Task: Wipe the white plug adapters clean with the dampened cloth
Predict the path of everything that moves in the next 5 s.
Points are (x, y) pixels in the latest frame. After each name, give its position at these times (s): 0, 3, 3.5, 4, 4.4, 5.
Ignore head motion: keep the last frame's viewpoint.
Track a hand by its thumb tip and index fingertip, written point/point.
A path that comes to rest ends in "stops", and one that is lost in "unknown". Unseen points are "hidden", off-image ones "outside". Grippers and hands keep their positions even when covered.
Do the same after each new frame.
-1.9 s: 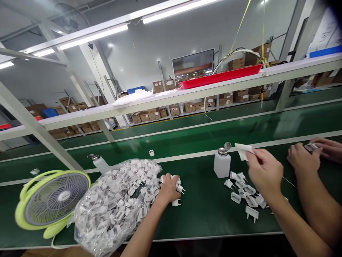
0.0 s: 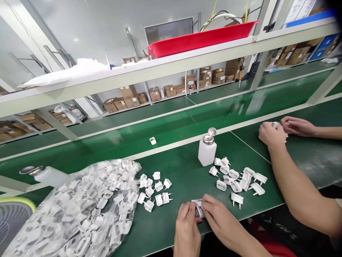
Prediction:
white cleaning cloth: (198, 202) hidden hidden (235, 162) (210, 139) (187, 204)
white plug adapter: (199, 211) (193, 211) (221, 170) hidden hidden hidden
white plug adapter: (166, 198) (166, 198) (166, 198) (167, 198) (185, 209) (186, 209)
left hand: (190, 218)/(202, 207) (192, 222)/(185, 207) (234, 178)/(225, 163) (161, 204)/(168, 194) (178, 215)/(186, 203) (179, 218)/(191, 204)

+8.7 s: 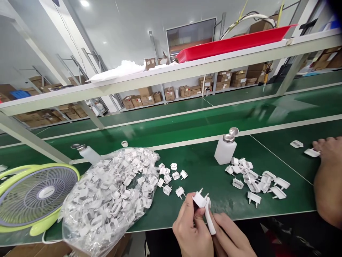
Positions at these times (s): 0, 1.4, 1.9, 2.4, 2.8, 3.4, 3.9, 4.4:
white cleaning cloth: (209, 216) hidden (295, 215) (252, 203) (208, 198) (198, 197) (199, 201) (196, 192)
white plug adapter: (199, 200) (218, 219) (249, 175) hidden hidden hidden hidden hidden
white plug adapter: (180, 191) (180, 191) (180, 191) (181, 190) (195, 202) (194, 203) (194, 202) (196, 197)
left hand: (193, 208)/(197, 194) (220, 222)/(220, 207) (256, 181)/(251, 165) (181, 191)/(187, 184) (191, 209)/(195, 193) (187, 209)/(195, 194) (188, 202)/(191, 190) (188, 208)/(197, 193)

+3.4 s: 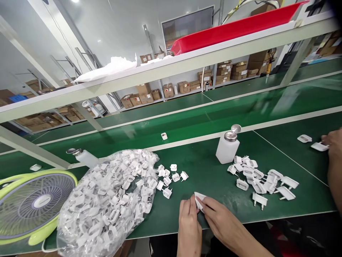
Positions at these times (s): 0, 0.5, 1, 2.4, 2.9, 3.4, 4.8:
white cleaning cloth: (200, 201) (201, 205) (198, 196) (214, 213) (198, 218) (194, 234) hidden
white plug adapter: (196, 205) (196, 204) (197, 201) (182, 207) (186, 226) (191, 225) (243, 173)
left hand: (189, 213)/(197, 196) (190, 206)/(192, 191) (190, 212)/(199, 196) (177, 210)/(185, 209) (188, 232)/(201, 229) (186, 233)/(201, 242) (258, 186)/(249, 166)
right hand: (207, 212)/(192, 202) (206, 217)/(193, 204) (199, 196)/(204, 206) (219, 219)/(212, 209) (205, 236)/(188, 218) (209, 254)/(186, 241) unknown

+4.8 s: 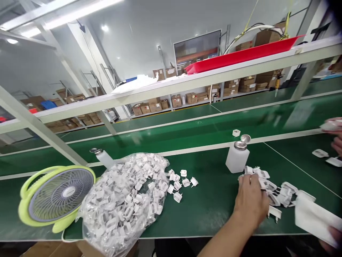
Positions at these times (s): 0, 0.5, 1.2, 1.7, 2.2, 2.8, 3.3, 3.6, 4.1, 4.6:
white cleaning cloth: hidden (251, 208) (207, 213) (228, 215) (217, 218) (226, 206) (210, 200) (218, 211) (211, 199) (210, 200)
white plug adapter: (177, 197) (177, 197) (200, 211) (215, 224) (206, 206) (209, 207) (208, 208) stops
left hand: (273, 196)/(262, 175) (183, 198)/(175, 191) (198, 212)/(205, 202) (218, 232)/(216, 213) (209, 210)/(204, 198) (211, 211)/(209, 198) (210, 214)/(212, 206) (210, 212)/(211, 206) (208, 206)/(208, 198) (204, 213)/(209, 205)

